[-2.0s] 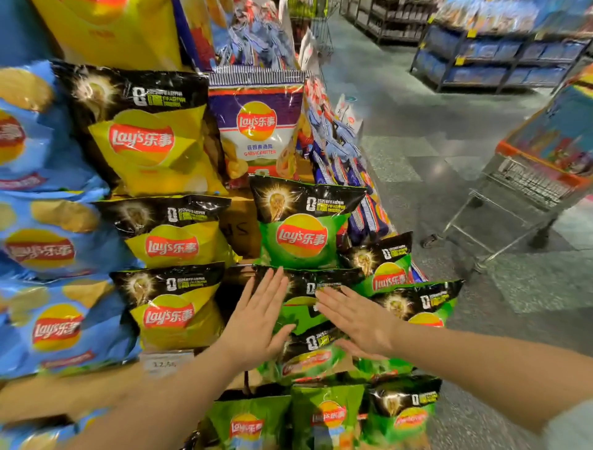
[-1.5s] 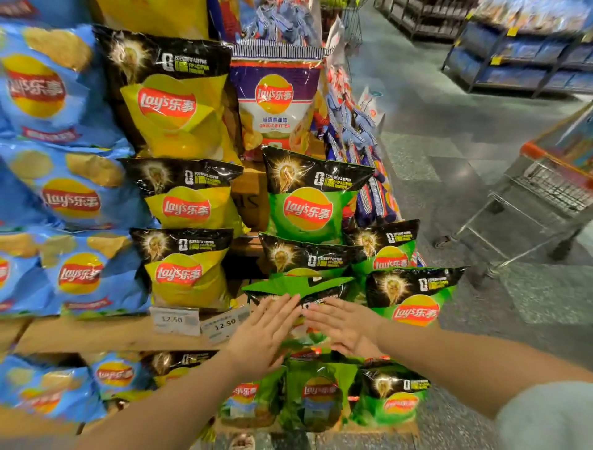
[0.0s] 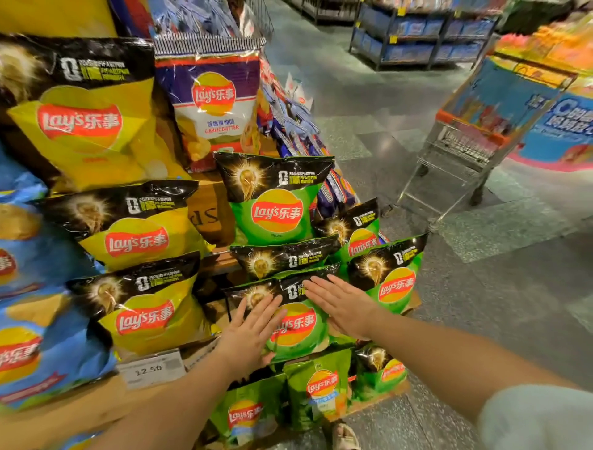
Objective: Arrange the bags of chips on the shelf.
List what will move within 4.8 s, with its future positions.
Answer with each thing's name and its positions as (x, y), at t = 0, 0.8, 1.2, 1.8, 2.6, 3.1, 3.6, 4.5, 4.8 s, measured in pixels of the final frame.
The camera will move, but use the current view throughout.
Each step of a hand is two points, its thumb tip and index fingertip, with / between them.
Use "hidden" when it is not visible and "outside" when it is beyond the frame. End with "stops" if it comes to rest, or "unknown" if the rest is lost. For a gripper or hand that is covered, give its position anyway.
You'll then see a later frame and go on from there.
green and black Lay's chip bag: (391, 278) (405, 292) (404, 281) (395, 276) (396, 283) (389, 280) stops
yellow and black Lay's chip bag: (146, 309) (146, 309) (146, 309) (146, 309) (146, 309) (146, 309) (146, 309) (150, 312) (165, 304)
left hand: (268, 375)/(276, 297) (372, 326)/(381, 279) (398, 294)/(390, 248) (376, 298)/(373, 244) (388, 311)/(395, 263) (386, 303)/(385, 249) (263, 373)/(221, 305) (117, 377)/(80, 313) (137, 348)/(119, 293)
right hand: (322, 315)/(305, 287) (397, 304)/(369, 274) (430, 280)/(406, 235) (410, 285)/(395, 249) (416, 297)/(400, 263) (412, 300)/(375, 249) (314, 343)/(269, 286) (181, 337)/(139, 298) (186, 342)/(152, 305)

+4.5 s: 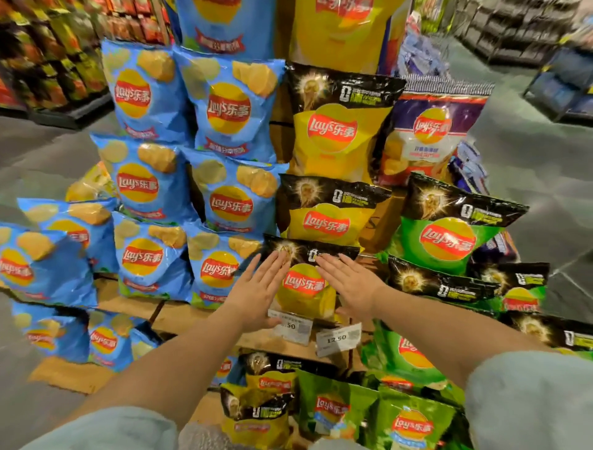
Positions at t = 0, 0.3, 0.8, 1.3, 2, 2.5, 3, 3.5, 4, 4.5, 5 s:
left hand: (286, 313)/(287, 257) (292, 301)/(297, 254) (282, 305)/(299, 259) (290, 289)/(310, 274) (271, 290)/(295, 276) (265, 273)/(290, 259) (266, 261)/(289, 247) (274, 252)/(295, 236) (260, 314)/(270, 280) (289, 320)/(276, 279) (294, 315)/(277, 279)
right hand: (331, 307)/(317, 264) (327, 314)/(311, 274) (323, 305)/(321, 284) (327, 301)/(315, 283) (336, 299)/(320, 275) (350, 305)/(324, 277) (347, 299)/(331, 266) (335, 277)/(338, 245) (277, 261)/(260, 238) (286, 269)/(276, 238) (283, 271)/(274, 235)

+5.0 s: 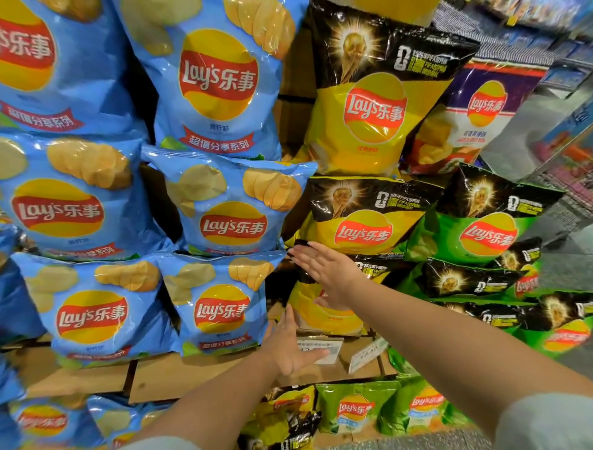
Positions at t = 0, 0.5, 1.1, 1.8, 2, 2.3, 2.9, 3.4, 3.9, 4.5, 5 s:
left hand: (328, 347)/(288, 300) (222, 407)/(216, 326) (223, 339)/(207, 284) (225, 334)/(200, 271) (200, 331)/(167, 277) (120, 328)/(71, 280) (106, 318)/(84, 262) (78, 246)/(30, 179) (79, 219)/(32, 144) (196, 211)/(193, 156) (236, 226)/(234, 165)
right hand: (306, 296)/(287, 252) (234, 336)/(204, 301) (233, 330)/(221, 285) (237, 310)/(245, 263) (224, 328)/(215, 284) (147, 340)/(135, 284) (114, 309)/(121, 264) (83, 243)/(74, 187) (90, 198)/(92, 138) (232, 214)/(264, 162) (292, 239)/(294, 183)

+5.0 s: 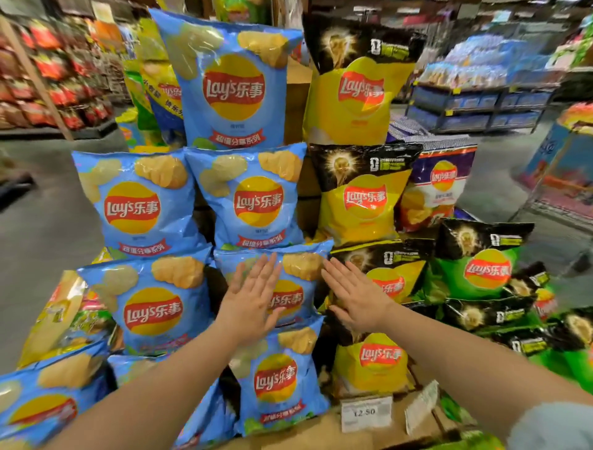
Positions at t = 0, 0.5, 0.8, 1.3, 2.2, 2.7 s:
left hand: (284, 300)/(278, 256) (350, 291)/(343, 251) (350, 288)/(339, 252) (365, 259)/(359, 222) (304, 198)/(275, 165) (250, 196)/(233, 152)
right hand: (327, 303)/(320, 259) (409, 267)/(408, 235) (413, 266)/(407, 229) (410, 243)/(405, 207) (359, 204)/(358, 174) (271, 200)/(276, 160)

